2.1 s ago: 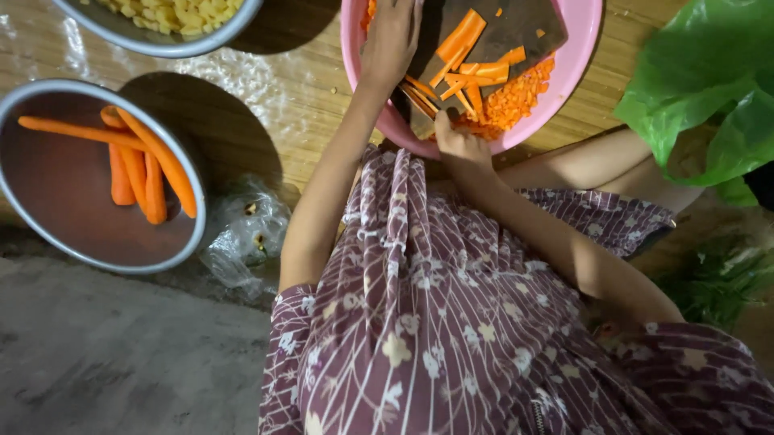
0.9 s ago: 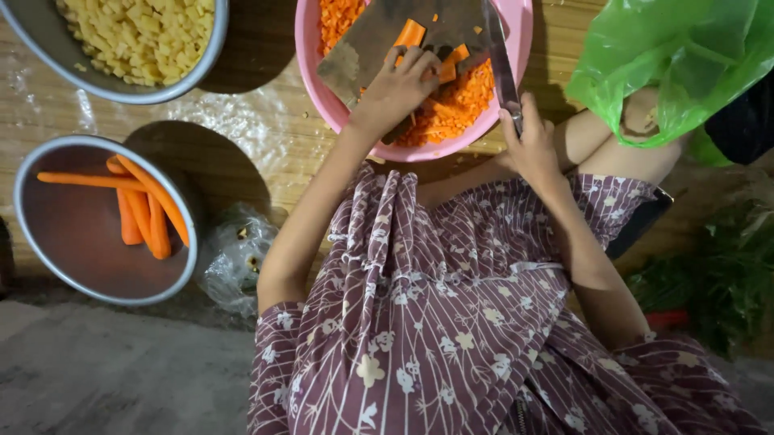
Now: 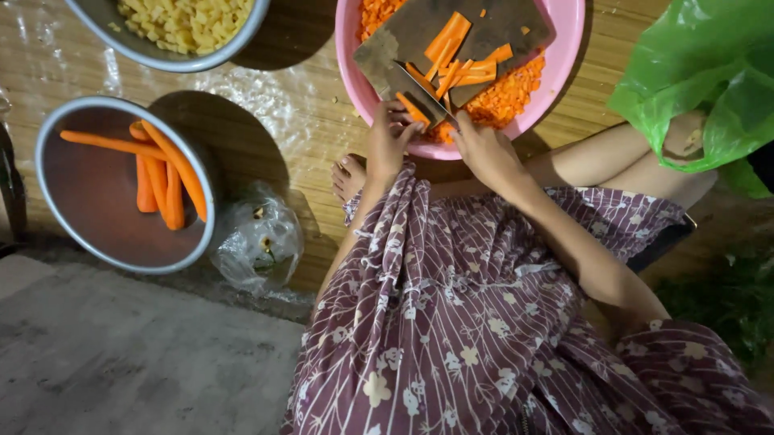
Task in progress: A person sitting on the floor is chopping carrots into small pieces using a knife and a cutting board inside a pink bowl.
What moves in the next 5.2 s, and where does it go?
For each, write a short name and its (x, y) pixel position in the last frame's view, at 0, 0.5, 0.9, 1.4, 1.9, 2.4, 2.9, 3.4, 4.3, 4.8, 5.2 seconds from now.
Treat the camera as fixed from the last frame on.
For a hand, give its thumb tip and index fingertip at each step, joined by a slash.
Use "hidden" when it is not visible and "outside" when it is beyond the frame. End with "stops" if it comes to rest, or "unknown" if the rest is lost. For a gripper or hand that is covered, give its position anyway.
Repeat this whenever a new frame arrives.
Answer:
kitchen knife: (433, 100) (425, 101) (420, 100) (412, 94) (520, 69) (548, 98) (546, 98) (540, 102) (530, 101) (536, 100) (540, 97)
bunch of thin carrot sticks: (418, 97) (424, 89) (423, 91) (421, 91) (423, 82) (430, 85) (441, 88) (438, 88) (434, 87) (424, 93) (430, 98)
left hand: (422, 123)/(401, 108) (422, 111)/(406, 99) (422, 115)/(409, 108) (419, 113)/(405, 109) (428, 94)/(411, 88) (469, 128)/(468, 125) (425, 87)/(436, 74) (455, 57)/(455, 52) (426, 98)/(424, 96) (413, 112)/(408, 71) (435, 56)/(430, 42)
right hand: (451, 137)/(455, 120) (441, 144)/(445, 125) (443, 143)/(444, 130) (437, 136)/(438, 114) (512, 105)/(529, 93) (542, 136)/(557, 130) (546, 140)/(558, 131) (542, 139)/(555, 129) (523, 141)/(539, 130) (528, 141)/(544, 130) (541, 138)/(556, 127)

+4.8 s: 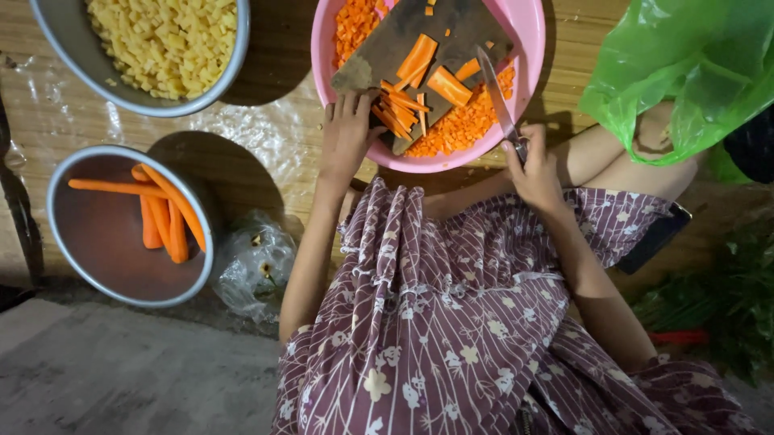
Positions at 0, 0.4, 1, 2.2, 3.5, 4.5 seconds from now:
kitchen knife: (501, 106) (505, 103) (514, 104) (502, 111) (444, 116) (412, 126)
bunch of thin carrot sticks: (398, 111) (405, 115) (417, 116) (403, 116) (413, 117) (415, 113)
left hand: (386, 130)/(375, 93) (400, 77)/(394, 65) (402, 127)/(431, 112) (375, 129)/(407, 89) (419, 131)/(394, 108) (412, 130)/(396, 119)
right hand: (500, 146)/(513, 134) (511, 141)/(523, 129) (520, 141)/(528, 131) (510, 148)/(519, 138) (466, 154)/(467, 137) (436, 155)/(436, 137)

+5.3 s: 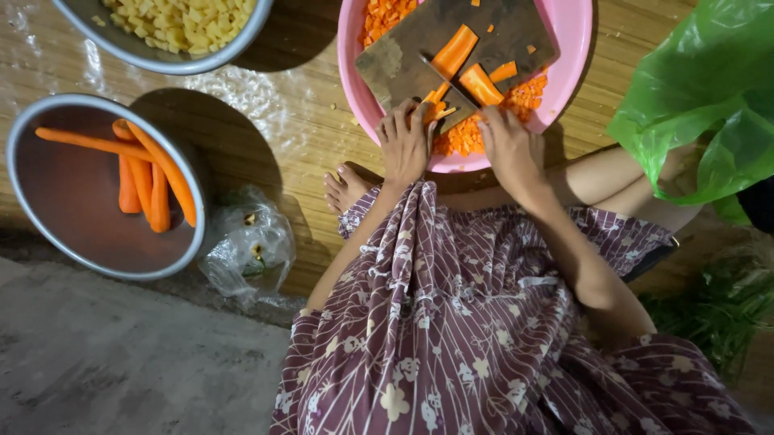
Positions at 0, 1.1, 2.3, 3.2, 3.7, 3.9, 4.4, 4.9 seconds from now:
kitchen knife: (464, 95) (463, 106) (448, 108) (433, 108) (431, 93) (437, 103) (436, 101) (445, 84)
left hand: (438, 120)/(428, 103) (434, 119)/(425, 108) (438, 121)/(431, 112) (430, 118)/(427, 119) (429, 118)/(427, 121) (428, 116)/(424, 120) (431, 118)/(426, 123) (448, 128)/(428, 110)
right hand: (479, 124)/(483, 111) (483, 138)/(488, 128) (469, 155)/(466, 138) (457, 153)/(456, 133) (451, 143)/(453, 112) (457, 155)/(462, 125) (454, 156)/(460, 128) (457, 130)/(464, 106)

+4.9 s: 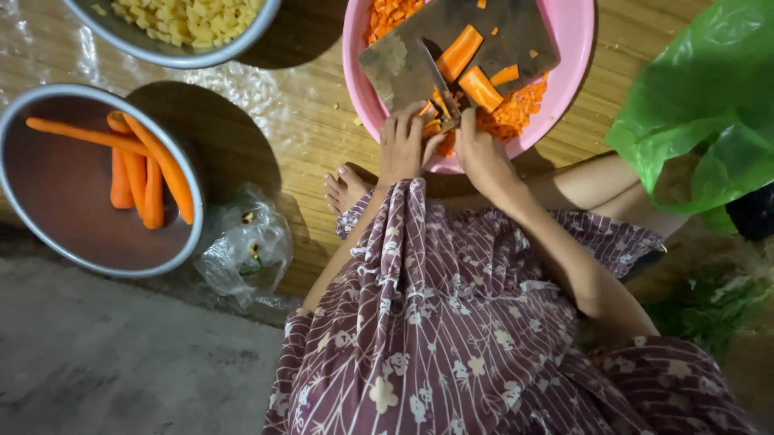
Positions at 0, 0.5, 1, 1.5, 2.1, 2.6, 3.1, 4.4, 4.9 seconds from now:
kitchen knife: (445, 91) (437, 110) (432, 116) (424, 98) (428, 118) (428, 110) (425, 119) stops
bunch of thin carrot sticks: (431, 118) (424, 120) (425, 117) (425, 117) (422, 121) (420, 121) (422, 119) (413, 118) (415, 116)
left hand: (448, 132)/(428, 115) (431, 135)/(421, 112) (422, 132)/(415, 119) (429, 133)/(421, 127) (427, 131)/(418, 125) (422, 129)/(414, 126) (422, 131)/(412, 130) (422, 128)/(407, 110) (414, 128)/(405, 123)
right hand: (457, 135)/(464, 112) (455, 162)/(458, 135) (447, 164)/(450, 138) (440, 144)/(444, 125) (448, 165)/(444, 146) (445, 159)/(452, 131) (448, 167)/(447, 145) (443, 157)/(447, 133) (444, 155)/(441, 140)

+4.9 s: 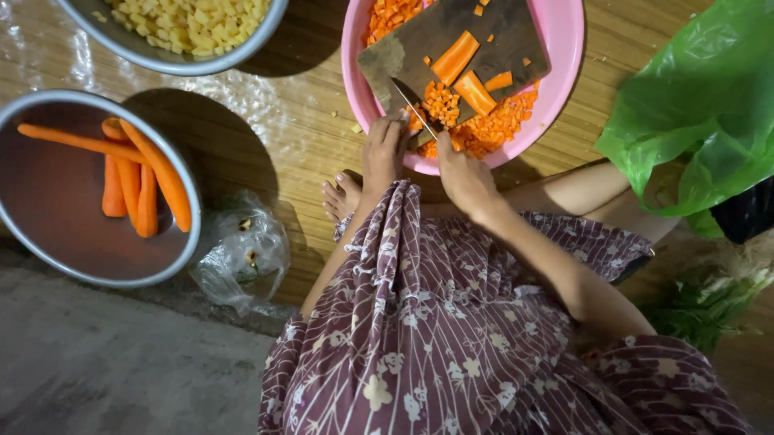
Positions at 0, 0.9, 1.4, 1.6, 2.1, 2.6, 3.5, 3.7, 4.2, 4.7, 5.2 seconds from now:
kitchen knife: (423, 121) (418, 116) (408, 102) (413, 106) (421, 112) (413, 112) (413, 108) (410, 103) (410, 106) (410, 102) (428, 93)
bunch of thin carrot sticks: (415, 120) (411, 116) (409, 114) (407, 118) (407, 117) (401, 112) (399, 105) (396, 102) (398, 104) (398, 100) (393, 97)
left hand: (413, 132)/(405, 127) (412, 129)/(402, 125) (408, 123)/(403, 124) (410, 124)/(402, 120) (418, 120)/(405, 110) (410, 127)/(400, 124) (401, 118)/(395, 114) (400, 118)/(392, 114) (400, 118)/(398, 117) (388, 111)/(388, 107) (410, 109)/(385, 105)
right hand: (443, 159)/(439, 144) (438, 162)/(438, 134) (426, 149)/(427, 125) (428, 151)/(436, 118) (440, 161)/(444, 132) (434, 159)/(432, 133) (427, 147)/(431, 121) (426, 145)/(433, 121) (436, 153)/(434, 124) (430, 152)/(430, 118) (438, 140)/(447, 112)

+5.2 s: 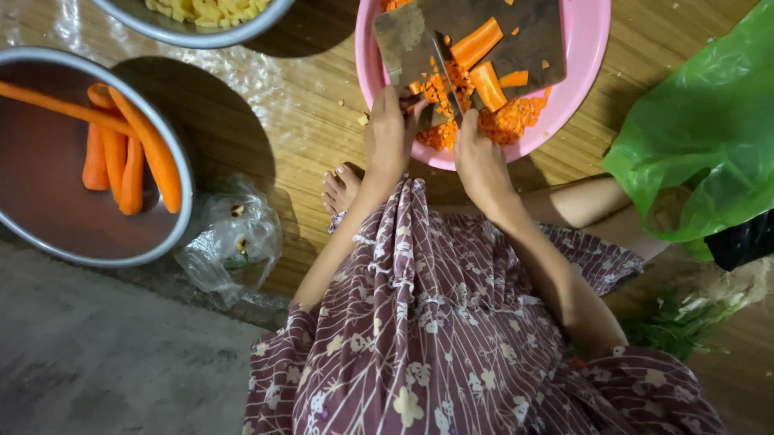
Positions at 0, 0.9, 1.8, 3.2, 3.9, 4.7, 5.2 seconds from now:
kitchen knife: (452, 89) (428, 102) (428, 98) (416, 99) (529, 100) (542, 107) (531, 108)
bunch of thin carrot sticks: (416, 89) (421, 100) (415, 102) (417, 105) hidden hidden hidden
left hand: (432, 104)/(407, 97) (416, 108)/(413, 105) (413, 114)/(407, 96) (419, 113)/(407, 107) (480, 104)/(447, 31) (456, 68)/(470, 43) (470, 59)/(470, 43)
right hand: (456, 139)/(469, 111) (444, 149)/(449, 122) (440, 147)/(446, 120) (432, 150)/(434, 125) (519, 146)/(537, 120) (530, 150)/(541, 139) (523, 151)/(531, 138)

